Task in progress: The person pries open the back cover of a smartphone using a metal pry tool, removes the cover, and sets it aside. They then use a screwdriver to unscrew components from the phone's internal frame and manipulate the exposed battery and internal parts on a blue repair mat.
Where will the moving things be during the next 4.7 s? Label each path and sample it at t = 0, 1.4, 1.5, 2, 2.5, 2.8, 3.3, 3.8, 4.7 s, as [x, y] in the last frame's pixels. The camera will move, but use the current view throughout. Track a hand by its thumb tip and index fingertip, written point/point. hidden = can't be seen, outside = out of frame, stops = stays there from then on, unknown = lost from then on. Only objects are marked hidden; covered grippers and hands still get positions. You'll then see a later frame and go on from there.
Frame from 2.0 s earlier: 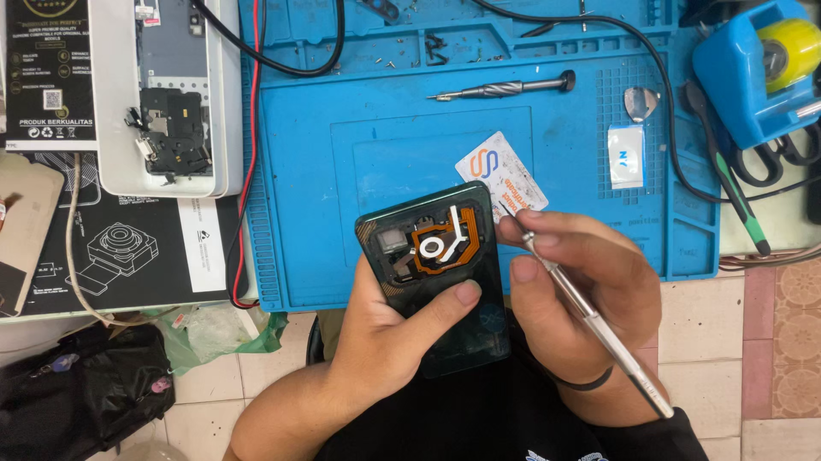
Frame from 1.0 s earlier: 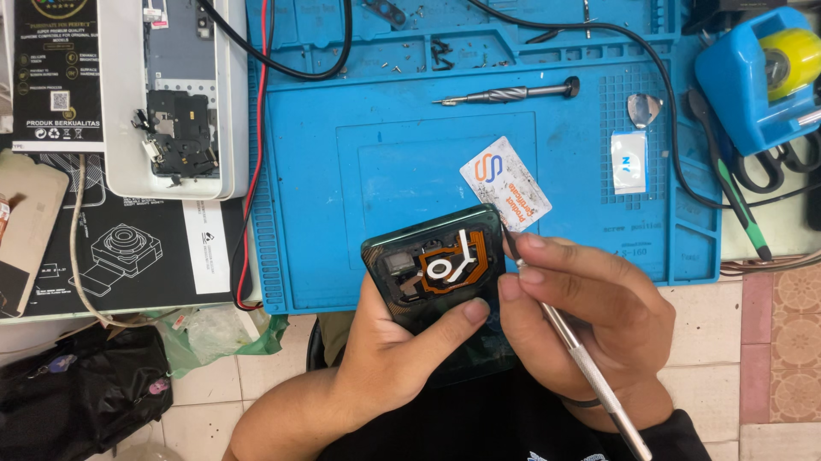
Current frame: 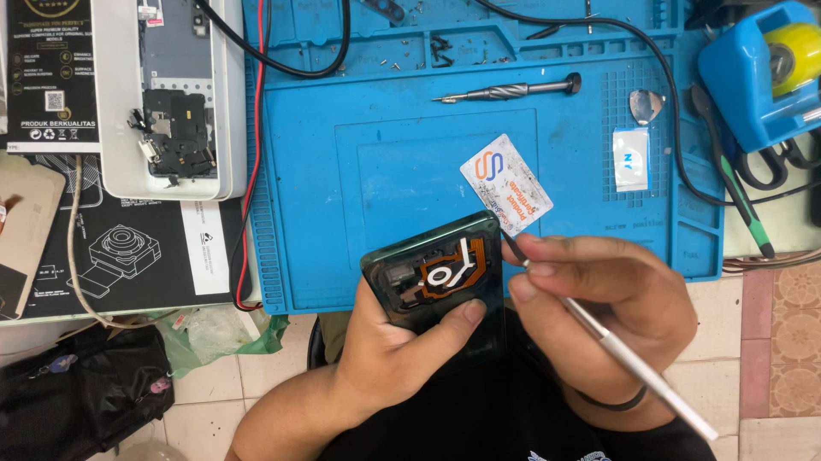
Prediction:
green smartphone body: [443, 292] [448, 293] [446, 292] [421, 275] [413, 253] [425, 237] [410, 231] [404, 228] [389, 229]
green phone back cover: [448, 303] [449, 301] [447, 300] [422, 280] [415, 260] [429, 247] [413, 243] [401, 245] [389, 248]
silver metal pry knife: [609, 341] [623, 252] [621, 249] [673, 232] [621, 160] [638, 175] stops
left hand: [475, 314]/[469, 262] [475, 309]/[467, 234] [474, 309]/[462, 231] [449, 286]/[428, 214] [434, 274]/[411, 198] [442, 255]/[426, 188] [329, 192]/[414, 156] [334, 214]/[431, 170] [311, 216]/[418, 170]
right hand: [520, 284]/[552, 275] [562, 251]/[579, 243] [563, 249]/[580, 241] [601, 216]/[596, 193] [600, 190]/[636, 170] [462, 277]/[463, 237] [427, 260]/[429, 222] [407, 273]/[432, 249] [374, 276]/[407, 243]

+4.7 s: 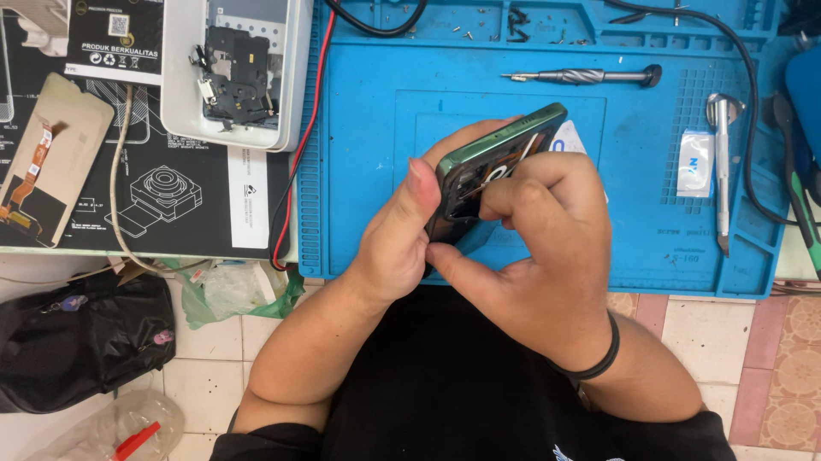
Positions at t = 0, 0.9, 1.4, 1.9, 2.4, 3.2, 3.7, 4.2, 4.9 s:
green smartphone body: [472, 195] [466, 191] [467, 192] [467, 187] [468, 189] [455, 191] [457, 190] [453, 181] [433, 156]
green phone back cover: [470, 215] [464, 215] [468, 218] [470, 213] [474, 213] [463, 207] [466, 203] [464, 194] [459, 154]
left hand: [410, 166]/[507, 137] [404, 163]/[505, 133] [408, 166]/[502, 132] [414, 158]/[507, 130] [433, 226]/[460, 94] [434, 207]/[447, 147] [443, 205]/[446, 146] [437, 204]/[431, 148] [431, 200]/[401, 137]
right hand: [440, 244]/[490, 212] [435, 235]/[483, 216] [431, 233]/[490, 222] [440, 224]/[497, 215] [439, 228]/[496, 215] [427, 229]/[465, 202] [432, 210]/[473, 199] [428, 215]/[473, 199] [443, 226]/[482, 136]

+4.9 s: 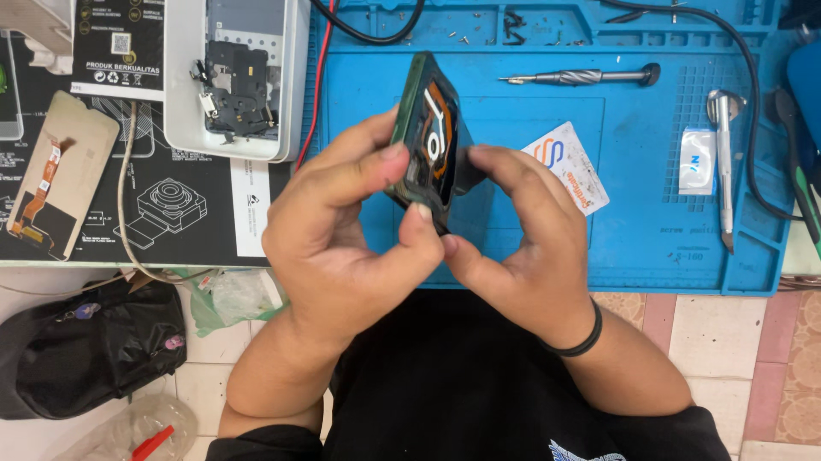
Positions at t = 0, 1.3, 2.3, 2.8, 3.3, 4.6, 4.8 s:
green smartphone body: [428, 166] [433, 177] [394, 192] [401, 210] [426, 208] [458, 233] [460, 231]
green phone back cover: [454, 164] [457, 166] [418, 168] [434, 185] [440, 229] [459, 249] [457, 247]
left hand: [427, 211]/[395, 152] [428, 216]/[407, 166] [394, 185]/[286, 79] [384, 188]/[302, 80] [359, 155]/[380, 93] [441, 161]/[466, 133] [463, 168]/[473, 115]
right hand: [441, 234]/[477, 146] [474, 220]/[477, 154] [495, 232]/[490, 188] [487, 220]/[510, 186] [483, 212]/[486, 180] [542, 188]/[553, 162] [542, 194]/[557, 172]

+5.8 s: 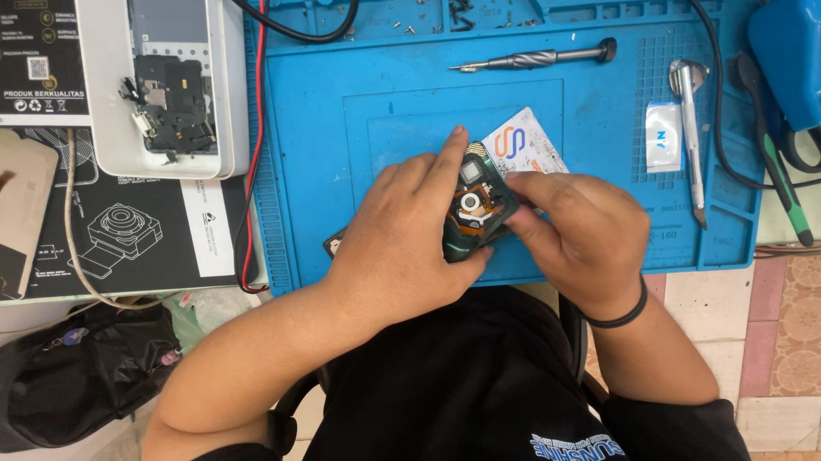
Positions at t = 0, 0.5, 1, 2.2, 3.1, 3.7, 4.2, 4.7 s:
green smartphone body: [430, 224] [432, 233] [427, 241] [423, 252] [420, 256] [420, 257] [421, 249] [430, 253]
green phone back cover: [443, 224] [445, 233] [443, 237] [427, 252] [424, 258] [425, 259] [438, 246] [437, 218]
left hand: [483, 255]/[458, 128] [478, 277]/[480, 151] [475, 279]/[480, 154] [465, 281]/[477, 180] [469, 294]/[476, 187] [468, 291]/[478, 189] [472, 289]/[473, 180] [485, 267]/[477, 158]
right hand: [499, 205]/[515, 176] [527, 217]/[508, 202] [522, 221]/[515, 210] [523, 227]/[507, 220] [523, 230]/[509, 224] [527, 233]/[507, 227] [526, 213]/[528, 184] outside

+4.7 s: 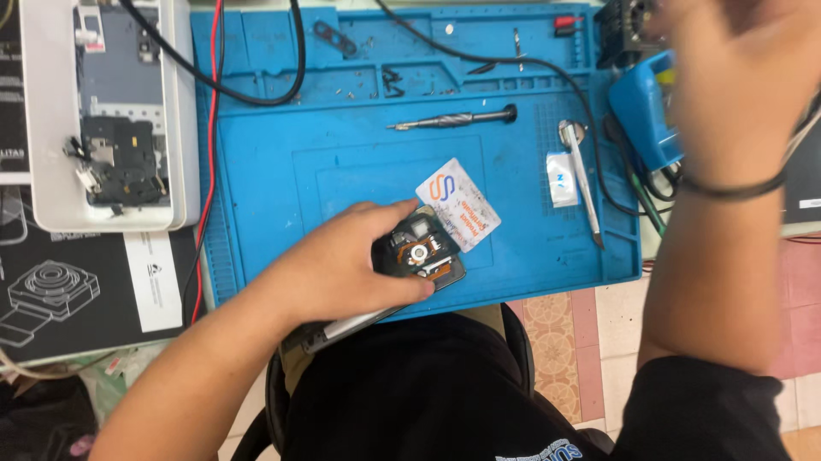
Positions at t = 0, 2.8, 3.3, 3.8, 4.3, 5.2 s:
green smartphone body: [378, 284] hidden hidden [420, 387] [332, 317] [348, 260]
green phone back cover: [382, 254] hidden hidden [394, 361] [294, 290] [320, 232]
green spray can with red straw: hidden outside outside outside [620, 287] [521, 277]
right hand: [652, 9]/outside outside unknown

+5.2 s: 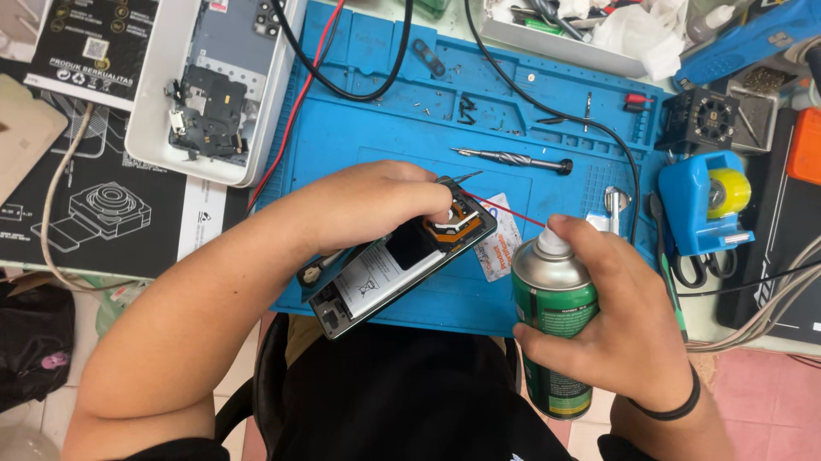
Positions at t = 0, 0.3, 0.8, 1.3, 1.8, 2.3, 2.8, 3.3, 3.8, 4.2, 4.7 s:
green smartphone body: [400, 260] [403, 254] [405, 258] [399, 255] [354, 287] [367, 303] [399, 290] [392, 284] stops
green phone back cover: [382, 228] [386, 222] [389, 227] [382, 222] [336, 274] [357, 274] [416, 283] stops
green spray can with red straw: [555, 320] [548, 310] [546, 316] [644, 312] [581, 142] [395, 123] stops
left hand: [443, 203]/[432, 231] [447, 197]/[433, 226] [449, 202]/[434, 233] [432, 212]/[440, 204] [364, 317]/[402, 207] [394, 313]/[422, 220] [438, 333]/[460, 235] [432, 333]/[458, 239] [431, 333]/[452, 253] [429, 335]/[441, 265] [425, 337]/[439, 267]
right hand: [525, 324]/[562, 220] [520, 315]/[552, 212] [516, 317]/[553, 216] [602, 337]/[662, 250] [525, 179]/[627, 88] unknown

